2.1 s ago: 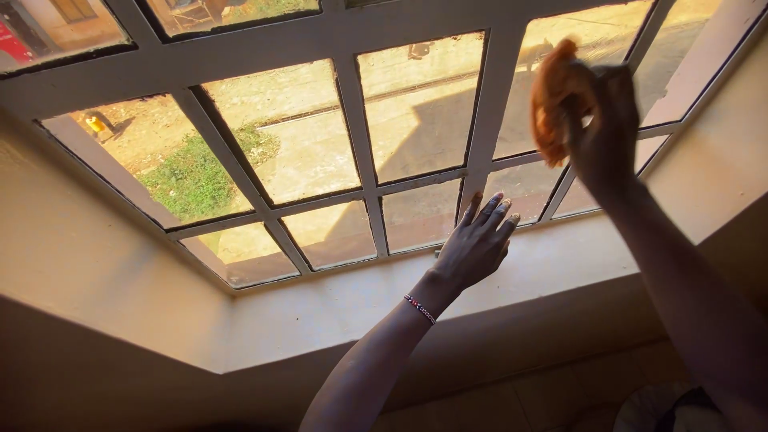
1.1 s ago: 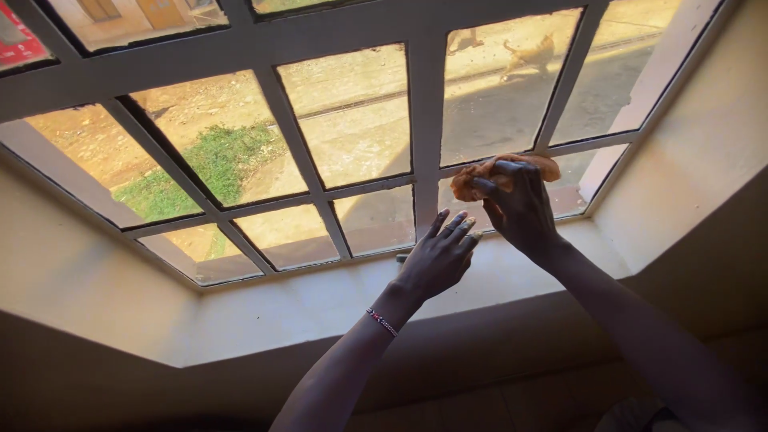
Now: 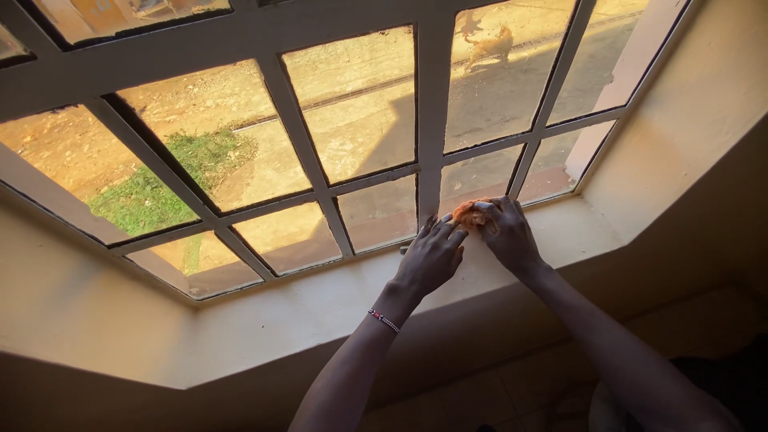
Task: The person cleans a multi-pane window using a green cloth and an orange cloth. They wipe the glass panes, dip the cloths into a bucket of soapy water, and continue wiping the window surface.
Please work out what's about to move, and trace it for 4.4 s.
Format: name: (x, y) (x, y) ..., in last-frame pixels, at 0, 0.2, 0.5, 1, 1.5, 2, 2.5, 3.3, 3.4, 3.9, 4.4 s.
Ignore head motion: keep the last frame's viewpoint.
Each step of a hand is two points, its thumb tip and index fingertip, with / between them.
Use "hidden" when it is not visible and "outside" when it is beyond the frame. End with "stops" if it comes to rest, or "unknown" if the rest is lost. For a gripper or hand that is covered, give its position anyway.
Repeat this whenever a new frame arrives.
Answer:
orange cloth: (470, 214) (480, 186) (459, 160) (500, 114) (509, 95) (494, 127) (500, 146) (492, 119) (513, 112) (481, 135) (497, 175)
left hand: (461, 252)/(462, 235) (457, 251)/(459, 234) (451, 241)/(454, 222) (459, 204)/(468, 166) (490, 146)/(499, 98) (487, 194)/(503, 162) (460, 192)/(467, 170) (468, 204)/(455, 184) (469, 204)/(452, 187) (470, 207)/(462, 184) (463, 198)/(453, 188)
right hand: (481, 223)/(480, 202) (484, 193)/(490, 171) (466, 168)/(475, 141) (500, 110)/(524, 86) (508, 95)/(525, 70) (498, 143)/(513, 116) (507, 140)/(528, 122) (495, 113)/(515, 83) (506, 105)/(532, 78) (476, 139)/(498, 113) (500, 182)/(517, 170)

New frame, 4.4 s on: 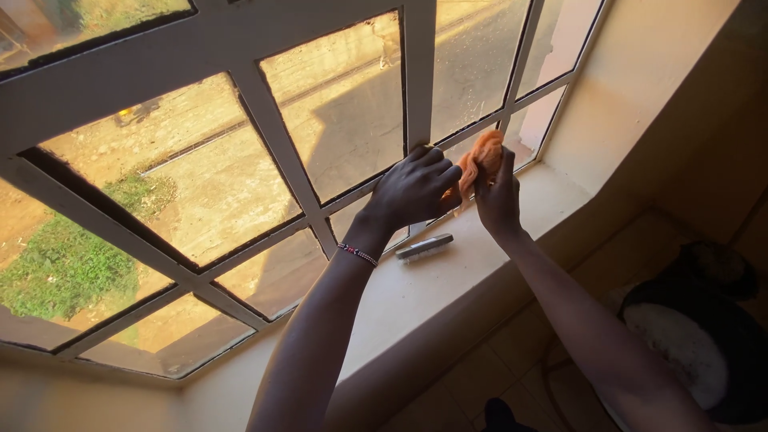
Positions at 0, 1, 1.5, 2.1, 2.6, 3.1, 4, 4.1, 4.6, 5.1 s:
orange cloth: (479, 162) (455, 162) (456, 157) (464, 155) (454, 91) (507, 68) (568, 173) (565, 179) (560, 169) (552, 183)
small scrub brush: (425, 248) (425, 248) (425, 248) (425, 248) (425, 248) (425, 248) (425, 248) (425, 248) (425, 248) (449, 231)
left hand: (456, 192)/(444, 184) (464, 197)/(453, 183) (451, 220)/(448, 210) (456, 220)/(451, 211) (451, 217)/(446, 209) (472, 193)/(466, 189) (529, 177)/(514, 180) (518, 182)/(507, 183) (500, 228)/(491, 218) (446, 242)/(438, 223)
right hand: (478, 167)/(491, 152) (457, 180)/(475, 160) (465, 173)/(482, 157) (465, 172)/(481, 156) (444, 122)/(467, 80) (468, 89)/(486, 44) (531, 196)/(528, 168) (533, 193)/(533, 170) (530, 180)/(535, 162) (512, 213)/(517, 188)

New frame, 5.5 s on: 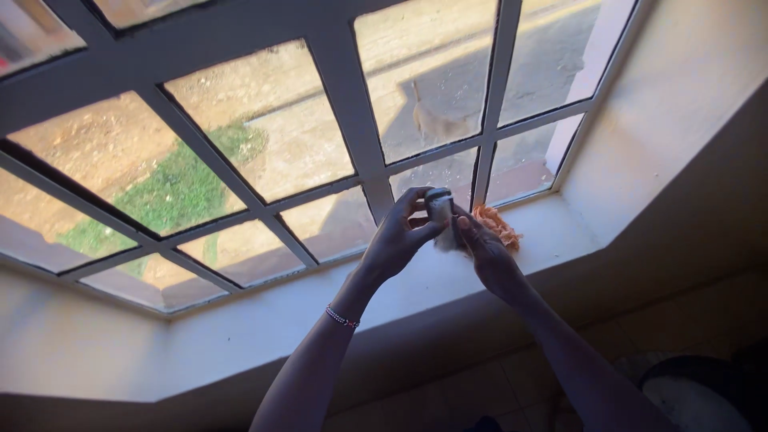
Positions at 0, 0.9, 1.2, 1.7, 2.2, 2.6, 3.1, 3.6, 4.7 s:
small scrub brush: (440, 214) (399, 86) (389, 72) (402, 100) (402, 91) (457, 59) (420, 68) (460, 15) (437, 112)
left hand: (445, 222)/(442, 195) (438, 185)/(419, 175) (433, 189)/(408, 182) (432, 194)/(404, 184) (434, 194)/(413, 173) (438, 196)/(406, 186) (439, 194)/(412, 185) (439, 193)/(402, 187) (424, 181)/(408, 181)
right hand: (463, 220)/(443, 206) (416, 109)/(425, 68) (413, 99)/(423, 50) (422, 127)/(443, 79) (416, 116)/(441, 76) (448, 101)/(478, 54) (427, 108)/(448, 59) (429, 95)/(453, 65) (445, 135)/(467, 96)

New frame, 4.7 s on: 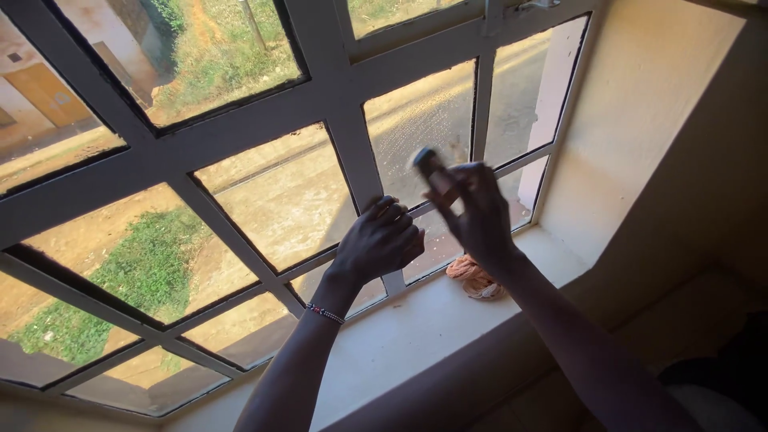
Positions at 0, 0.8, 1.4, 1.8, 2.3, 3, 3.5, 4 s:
small scrub brush: (433, 174) (462, 106) (408, 149) (398, 139) (420, 136) (414, 218) (443, 168) (443, 137)
left hand: (420, 231)/(404, 234) (445, 249)/(407, 241) (446, 245)/(413, 237) (445, 244)/(408, 239) (444, 247)/(408, 245) (411, 219)/(407, 195) (423, 227)/(412, 193) (436, 233)/(414, 232)
right hand: (432, 187)/(448, 151) (425, 157)/(442, 116) (407, 163)/(420, 118) (402, 150)/(415, 104) (412, 152)/(435, 108) (413, 226)/(421, 193) (427, 196)/(446, 162) (425, 164)/(444, 122)

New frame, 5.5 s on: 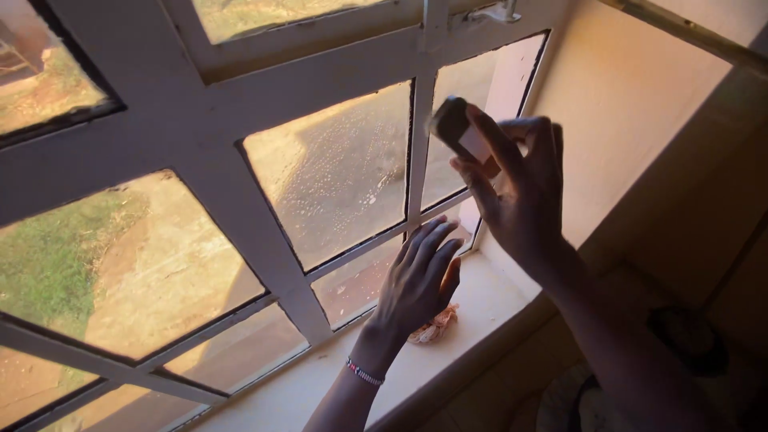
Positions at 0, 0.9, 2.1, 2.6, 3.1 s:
small scrub brush: (463, 134) (493, 96) (478, 167) (450, 216) (490, 175)
left hand: (455, 260)/(456, 240) (437, 257)/(441, 236) (418, 244)/(414, 217) (414, 232)/(406, 208) (414, 234)/(410, 213)
right hand: (449, 177)/(460, 127) (455, 144)/(480, 94) (459, 198)/(482, 160) (442, 230)/(466, 187) (468, 193)/(500, 153)

